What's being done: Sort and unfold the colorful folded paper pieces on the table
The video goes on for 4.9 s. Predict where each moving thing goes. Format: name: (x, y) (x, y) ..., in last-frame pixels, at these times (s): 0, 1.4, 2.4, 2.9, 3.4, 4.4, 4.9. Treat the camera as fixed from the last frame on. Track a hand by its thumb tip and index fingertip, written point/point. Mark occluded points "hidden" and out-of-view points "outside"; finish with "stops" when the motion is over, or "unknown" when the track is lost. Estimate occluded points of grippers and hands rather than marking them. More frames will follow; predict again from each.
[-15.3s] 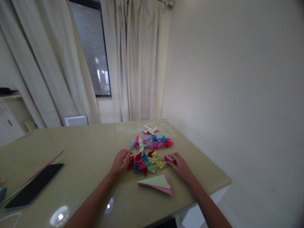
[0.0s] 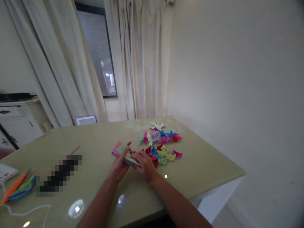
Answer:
left hand: (129, 148)/(129, 143) (130, 150)/(128, 148) (133, 149)/(128, 148) (134, 150)/(131, 149) unknown
right hand: (132, 161)/(129, 157) (140, 151)/(141, 145) (140, 151)/(141, 151) (135, 154)/(135, 153) (141, 148)/(141, 156) (132, 156)/(135, 158) (131, 159)/(132, 161)

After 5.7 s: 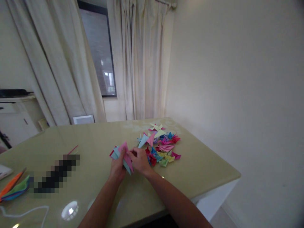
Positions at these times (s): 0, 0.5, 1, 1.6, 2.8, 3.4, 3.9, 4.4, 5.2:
stack of folded paper triangles: (122, 156) (121, 154) (121, 156) (121, 156) (124, 160) (122, 158) (125, 153) (125, 155) (131, 155)
red folded paper triangle: hidden hidden hidden hidden hidden (123, 158) (126, 151) (146, 142) (143, 145)
purple folded paper triangle: hidden hidden hidden hidden (124, 160) (140, 145) (146, 145) stops
light blue folded paper triangle: hidden hidden hidden (140, 143) (153, 142) (155, 142) stops
left hand: (126, 147)/(125, 149) (128, 148)/(126, 149) (124, 147)/(124, 151) (121, 150)/(125, 150) (126, 149)/(128, 150) (126, 147)/(126, 151) (131, 149)/(129, 148) (130, 148)/(127, 148) (133, 148)/(132, 151)
right hand: (126, 152)/(127, 155) (135, 140)/(136, 144) (134, 148)/(135, 151) (137, 147)/(139, 149) (147, 141)/(144, 146) (141, 145)/(140, 150) (128, 160)/(129, 161) (144, 144)/(143, 147) (131, 154)/(131, 152)

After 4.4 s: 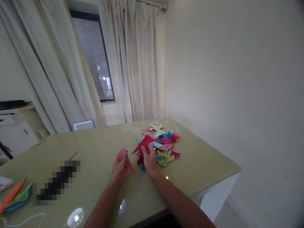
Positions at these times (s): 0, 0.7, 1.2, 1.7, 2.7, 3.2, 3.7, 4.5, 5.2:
stack of folded paper triangles: (125, 158) (130, 158) (149, 148) (149, 148) (149, 148) (149, 148) (149, 148) (156, 167) hidden
pile of colorful origami flowers: (162, 156) (162, 156) (162, 156) (162, 156) (155, 152) (151, 157) (150, 158) (140, 159) (131, 156)
pale green and pink paper pinwheels: (156, 128) (156, 128) (156, 128) (153, 131) (146, 137) (141, 147) (140, 153) (121, 154) (105, 160)
red folded paper triangle: (144, 143) (142, 147) (140, 150) (137, 146) (128, 135) stops
purple folded paper triangle: (145, 147) (145, 147) (145, 147) (145, 147) (145, 147) (145, 147) (145, 147) (149, 159) hidden
left hand: (129, 150)/(127, 151) (132, 151)/(132, 154) (139, 147)/(139, 145) (142, 151)/(143, 147) (141, 141)/(142, 137) (140, 143)/(140, 137) (142, 145)/(142, 137) (144, 189)/(150, 165) (135, 147)/(139, 138)
right hand: (142, 145)/(142, 149) (130, 156)/(130, 155) (155, 131)/(155, 128) unknown

